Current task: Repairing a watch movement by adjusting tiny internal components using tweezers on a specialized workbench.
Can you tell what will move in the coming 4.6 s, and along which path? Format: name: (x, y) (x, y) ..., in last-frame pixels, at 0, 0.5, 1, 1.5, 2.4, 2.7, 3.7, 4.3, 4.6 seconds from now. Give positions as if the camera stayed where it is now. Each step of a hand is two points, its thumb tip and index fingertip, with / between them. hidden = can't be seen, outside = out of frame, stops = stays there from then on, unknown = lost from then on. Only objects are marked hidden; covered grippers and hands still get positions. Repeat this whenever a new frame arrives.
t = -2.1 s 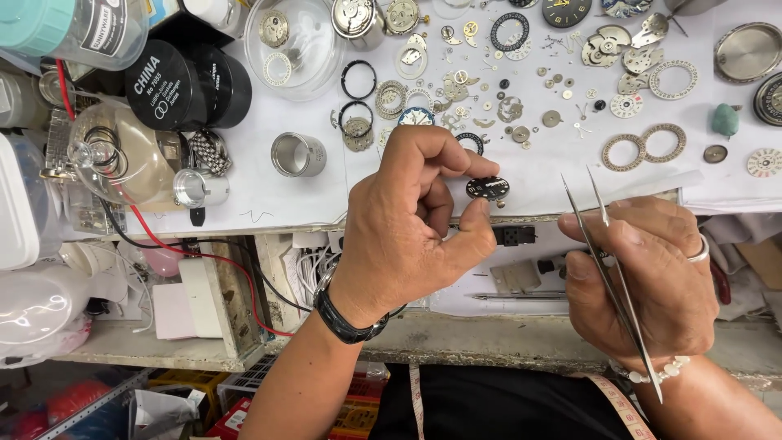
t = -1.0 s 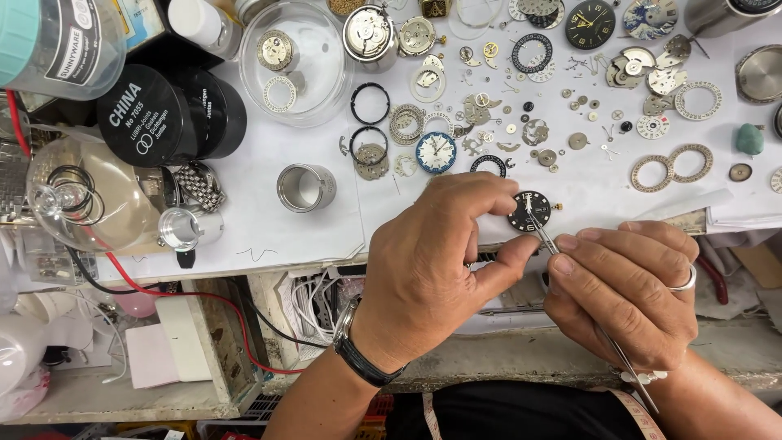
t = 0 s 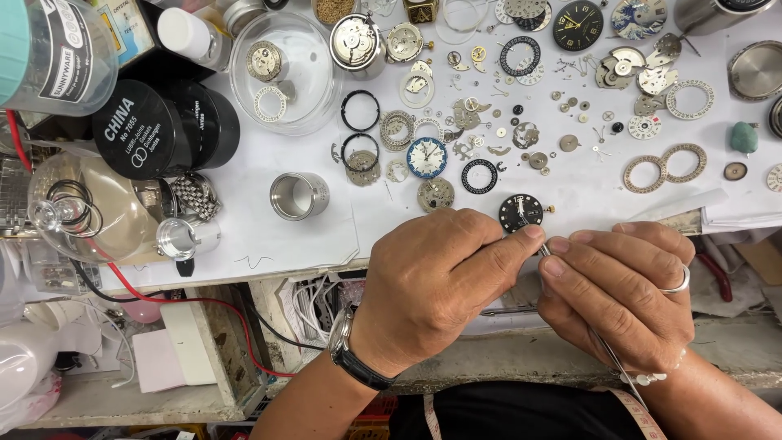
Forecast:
watch movement with black dial and gold crown: (520, 214) (520, 214) (513, 216) (510, 216) (507, 217) (515, 227) (518, 231) (517, 223) (515, 219)
steel tweezers: (590, 315) (610, 322) (648, 329) (647, 333) (644, 329) (638, 276) (606, 259) (612, 261) (614, 310)
left hand: (513, 238)/(535, 231) (538, 241)/(496, 206) (519, 239)/(494, 193) (511, 236)/(477, 202) (504, 241)/(480, 202) (526, 249)/(470, 215) (518, 253)/(477, 220) (521, 243)/(494, 206) (517, 240)/(504, 188)
right hand: (557, 266)/(550, 266) (573, 289)/(580, 276) (599, 294)/(613, 274) (598, 294)/(609, 272) (598, 295)/(606, 271) (569, 248)/(588, 244) (550, 235)/(555, 230) (557, 240)/(565, 228) (584, 283)/(610, 264)

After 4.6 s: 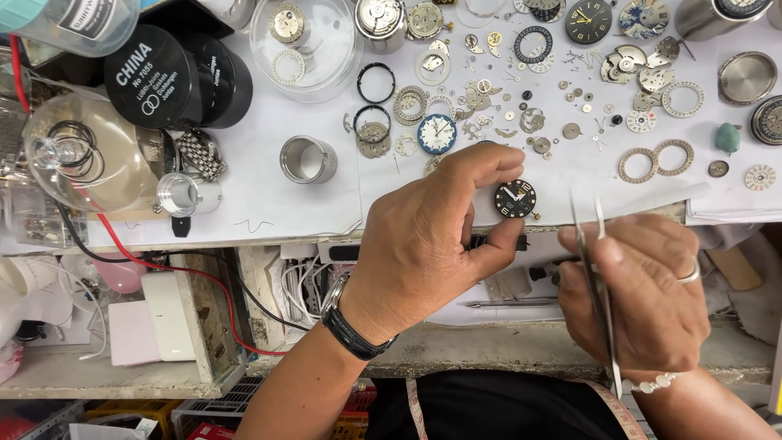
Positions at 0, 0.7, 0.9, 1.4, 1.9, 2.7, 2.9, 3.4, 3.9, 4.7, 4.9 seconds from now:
watch movement with black dial and gold crown: (514, 198) (514, 198) (514, 198) (514, 198) (519, 208) (521, 210) (521, 208) (520, 207) (522, 207) stops
steel tweezers: (601, 287) (581, 296) (583, 297) (615, 301) (603, 250) (610, 248) (609, 247) (609, 243) (611, 243) (612, 250) (616, 252)
left hand: (514, 220)/(509, 163) (515, 222)/(510, 150) (514, 221)/(510, 150) (517, 222)/(514, 145) (521, 230)/(492, 136) (529, 236)/(496, 128) (527, 232)/(492, 130) (520, 225)/(475, 125) (522, 229)/(495, 129) (522, 230)/(504, 125) (526, 236)/(504, 130)
right hand: (574, 263)/(602, 242) (550, 256)/(555, 253) (552, 255)/(555, 253) (581, 274)/(597, 257) (544, 214)/(551, 209) (550, 212)/(565, 208) (551, 211)/(563, 210) (547, 216)/(557, 207) (554, 211)/(563, 205) (553, 214)/(564, 210) (557, 215)/(568, 211)

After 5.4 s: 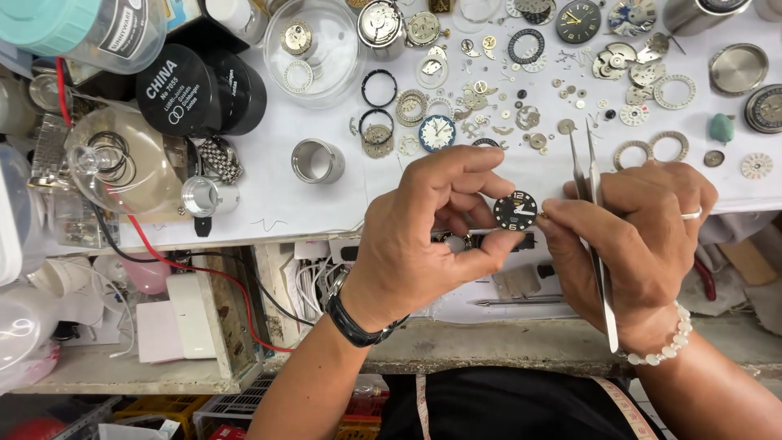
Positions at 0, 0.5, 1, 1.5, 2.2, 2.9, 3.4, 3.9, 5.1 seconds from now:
watch movement with black dial and gold crown: (516, 210) (514, 185) (513, 185) (514, 185) (515, 185) (514, 186) (514, 187) (515, 186) (516, 206)
steel tweezers: (598, 235) (593, 283) (586, 283) (585, 283) (586, 283) (593, 286) (597, 284) (595, 282) (604, 236)
left hand: (517, 237)/(487, 161) (527, 210)/(490, 141) (520, 205)/(495, 139) (520, 204)/(499, 142) (520, 204)/(501, 143) (513, 205)/(505, 140) (504, 208)/(505, 127) (500, 209)/(510, 127) (521, 236)/(479, 131)
right hand: (548, 214)/(552, 203) (565, 247)/(581, 230) (554, 251)/(556, 245) (553, 248)/(553, 243) (553, 251)/(554, 241) (557, 248)/(558, 241) (560, 243)/(560, 241) (558, 243)/(557, 238) (553, 208)/(555, 197)

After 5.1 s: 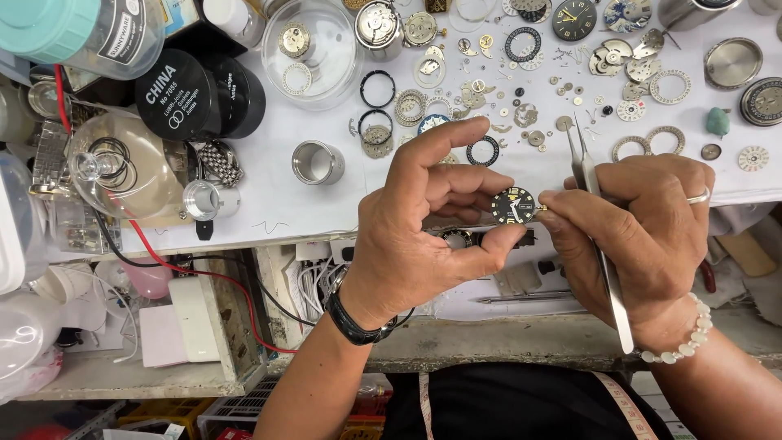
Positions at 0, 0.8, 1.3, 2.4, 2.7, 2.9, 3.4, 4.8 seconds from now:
watch movement with black dial and gold crown: (513, 207) (502, 198) (507, 200) (512, 189) (518, 181) stops
steel tweezers: (601, 235) (595, 233) (597, 237) (606, 258) (610, 292) (614, 287) (596, 283) (601, 289)
left hand: (519, 236)/(475, 133) (502, 219)/(475, 113) (507, 225)/(480, 118) (514, 215)/(491, 141) (515, 203)/(499, 123) (516, 204)/(497, 123) (512, 201)/(499, 124) (511, 201)/(503, 124)
right hand: (550, 208)/(552, 197) (537, 202)/(537, 195) (540, 202)/(541, 199) (566, 233)/(583, 201) (564, 259)/(574, 236) (573, 260)/(577, 234) (555, 246)/(561, 232) (556, 239)/(555, 228)

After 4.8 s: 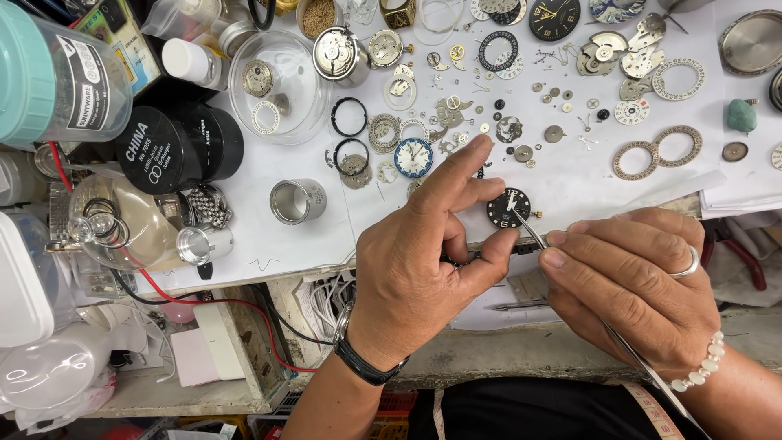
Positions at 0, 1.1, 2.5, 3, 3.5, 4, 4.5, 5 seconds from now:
watch movement with black dial and gold crown: (508, 208) (497, 219) (498, 216) (501, 214) (501, 212) (504, 211) (504, 212) (498, 216)
steel tweezers: (610, 324) (606, 264) (612, 307) (585, 310) (584, 309) (584, 307) (586, 308) (624, 316)
left hand: (504, 225)/(477, 153) (504, 254)/(452, 143) (515, 232)/(462, 163) (508, 233)/(465, 156) (509, 231)/(469, 158) (509, 229)/(471, 158) (509, 232)/(469, 157) (506, 237)/(462, 154)
right hand: (557, 265)/(553, 255) (535, 223)/(542, 218) (576, 269)/(603, 248) (547, 276)/(548, 263) (544, 274)/(545, 260) (546, 267)/(543, 259) (547, 262)/(544, 258) (583, 285)/(592, 265)

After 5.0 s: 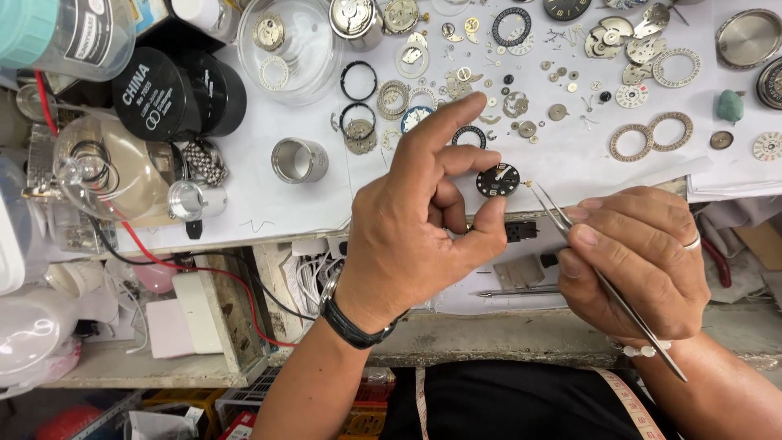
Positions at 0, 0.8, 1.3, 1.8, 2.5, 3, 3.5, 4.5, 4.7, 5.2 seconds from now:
watch movement with black dial and gold crown: (497, 180) (492, 178) (491, 175) (501, 195) (489, 209) (493, 205) (491, 189) stops
steel tweezers: (607, 282) (615, 286) (617, 285) (666, 269) (581, 239) (583, 234) (585, 290) (571, 277) stops
left hand: (501, 203)/(469, 110) (486, 200)/(467, 118) (484, 197)/(467, 122) (499, 214)/(457, 154) (493, 231)/(441, 184) (491, 228)/(450, 182) (501, 207)/(473, 155) (482, 203)/(478, 142) stops
right hand: (571, 253)/(581, 234) (575, 255)/(582, 235) (578, 257)/(583, 235) (627, 266)/(622, 229) (530, 209)/(532, 193) (530, 203)/(539, 196) (558, 250)/(558, 234) (540, 242)/(537, 239) stops

